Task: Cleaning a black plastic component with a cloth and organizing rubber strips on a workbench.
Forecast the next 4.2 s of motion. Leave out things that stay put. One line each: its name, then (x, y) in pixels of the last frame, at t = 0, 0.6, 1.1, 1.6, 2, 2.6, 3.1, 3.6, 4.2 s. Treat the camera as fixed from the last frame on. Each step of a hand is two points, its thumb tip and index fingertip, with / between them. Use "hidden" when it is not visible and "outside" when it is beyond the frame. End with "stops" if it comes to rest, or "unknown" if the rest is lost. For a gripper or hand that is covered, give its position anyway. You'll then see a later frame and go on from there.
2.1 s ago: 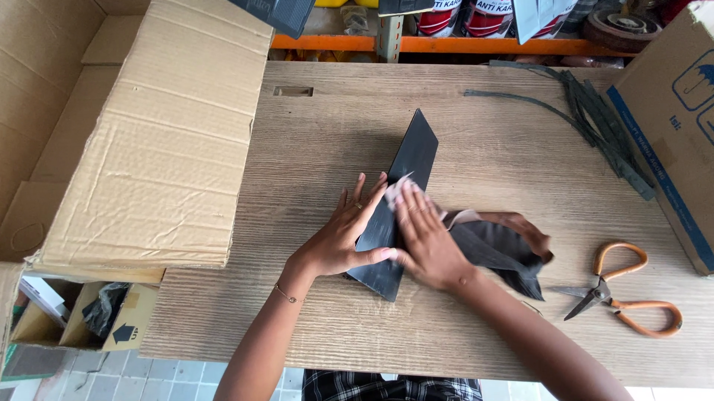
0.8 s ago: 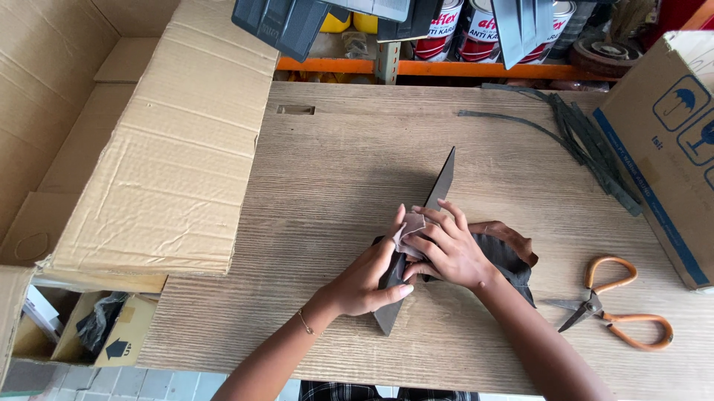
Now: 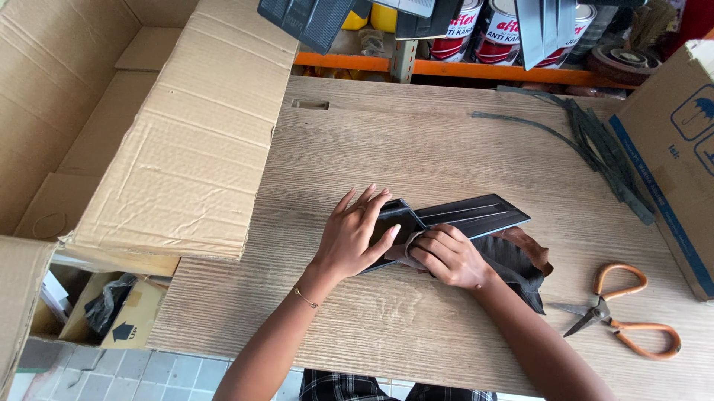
black plastic trowel: (435, 226) (419, 230) (421, 231) (422, 228) (426, 232) (430, 232) (440, 230) stops
brown and black cloth: (508, 258) (512, 259) (500, 261) (493, 244) (502, 271) (486, 272) (486, 274) (482, 272) (480, 270)
left hand: (396, 227)/(387, 191) (393, 226)/(381, 204) (401, 233)/(388, 197) (400, 235)/(393, 202) (397, 228)/(390, 196) (392, 243)/(386, 185) (392, 256)/(390, 182) (388, 253)/(390, 178) (407, 233)/(400, 194)
right hand: (416, 258)/(412, 247) (499, 221)/(496, 226) (413, 234)/(415, 206) (473, 225)/(474, 182) (419, 233)/(416, 202) (407, 251)/(402, 210) (394, 269)/(386, 224) (393, 246)/(386, 220) (394, 243)/(392, 232)

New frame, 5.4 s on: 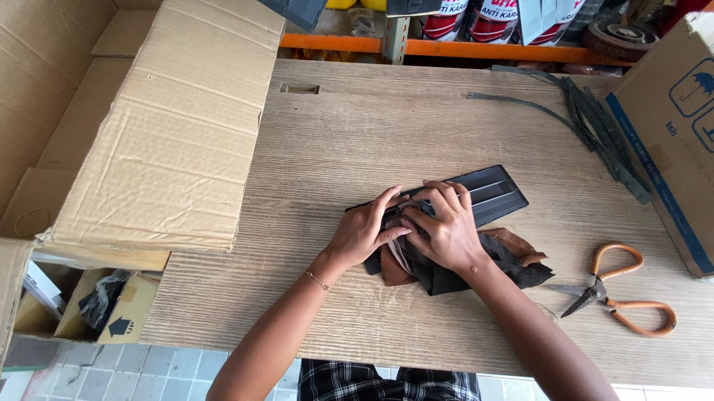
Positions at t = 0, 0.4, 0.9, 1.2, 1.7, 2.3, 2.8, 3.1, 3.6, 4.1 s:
brown and black cloth: (474, 262) (473, 261) (478, 257) (475, 259) (486, 258) (485, 256) (484, 255) (483, 249) (490, 258) (488, 261)
left hand: (408, 232)/(396, 184) (407, 231)/(396, 183) (406, 230)/(397, 183) (408, 233)/(397, 185) (407, 232)/(398, 186) (408, 230)/(401, 186) (409, 235)/(400, 188) (407, 231)/(397, 188) (406, 227)/(398, 199) (401, 225)/(392, 199)
right hand: (406, 231)/(406, 213) (406, 223)/(411, 209) (399, 237)/(393, 216) (411, 222)/(415, 207) (403, 240)/(403, 212) (404, 243)/(399, 210) (415, 228)/(410, 213) (448, 201)/(446, 183) (417, 228)/(415, 193) (395, 249)/(400, 195)

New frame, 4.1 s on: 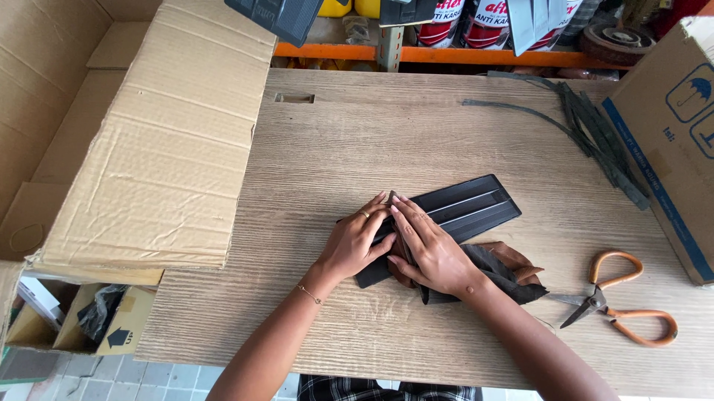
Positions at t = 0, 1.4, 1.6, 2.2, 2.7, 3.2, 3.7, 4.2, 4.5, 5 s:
brown and black cloth: (482, 271) (470, 266) (473, 262) (488, 250) (484, 252) (485, 251) (486, 253) (468, 279) stops
right hand: (389, 259)/(393, 205) (433, 234)/(440, 196) (439, 228)/(452, 194) (479, 191)/(510, 163) (477, 192)/(490, 176) (478, 191)/(489, 178) (478, 191)/(488, 178) (425, 219)/(429, 184) (428, 224)/(423, 187) (427, 224)/(430, 208)

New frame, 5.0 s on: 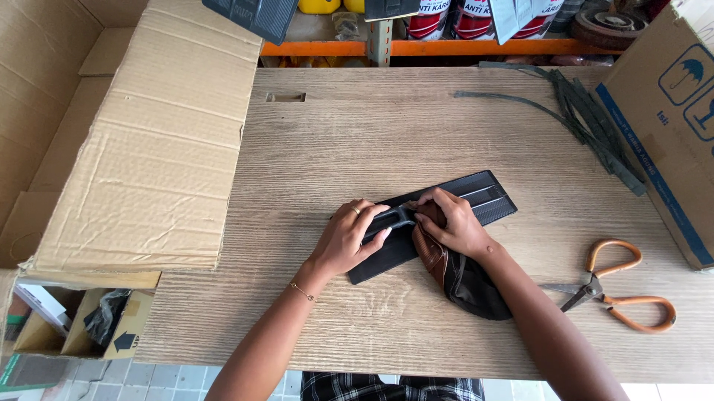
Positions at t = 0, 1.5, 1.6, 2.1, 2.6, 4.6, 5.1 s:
black plastic trowel: (422, 224) (420, 227) (420, 227) (416, 226) (416, 230) (404, 201) (442, 155)
brown and black cloth: (457, 272) (480, 255) (484, 251) (483, 255) (464, 279) (485, 179) (485, 179)
left hand: (388, 231)/(385, 207) (387, 232)/(383, 209) (387, 231)/(383, 208) (387, 232)/(383, 208) (385, 231)/(382, 209) (346, 245)/(344, 201) unknown
right hand: (419, 218)/(421, 203) (464, 201)/(461, 192) (473, 196)/(472, 188) (469, 194)/(467, 184) (419, 219)/(411, 205) (373, 263)/(395, 202) unknown

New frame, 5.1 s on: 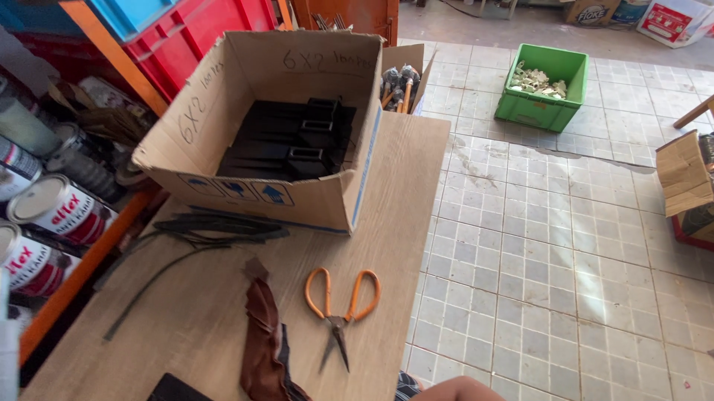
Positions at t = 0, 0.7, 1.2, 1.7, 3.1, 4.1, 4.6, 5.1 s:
black plastic trowel: (219, 381) (220, 324) (210, 239) (275, 165) (373, 164) hidden hidden hidden

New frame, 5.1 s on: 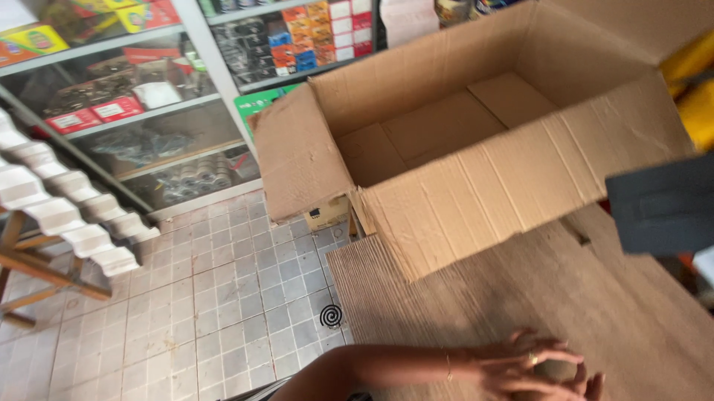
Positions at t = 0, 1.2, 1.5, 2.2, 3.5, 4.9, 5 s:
left hand: outside (416, 319)/(404, 283) (414, 318)/(401, 282) (416, 319)/(400, 274) (416, 321)/(391, 270) (417, 314)/(396, 272) (417, 314)/(397, 273)
right hand: outside/(593, 363) (380, 295)/(386, 284) (375, 294)/(382, 283) (379, 292)/(396, 264) (378, 290)/(395, 260) (378, 288)/(397, 270) (378, 288)/(397, 269)

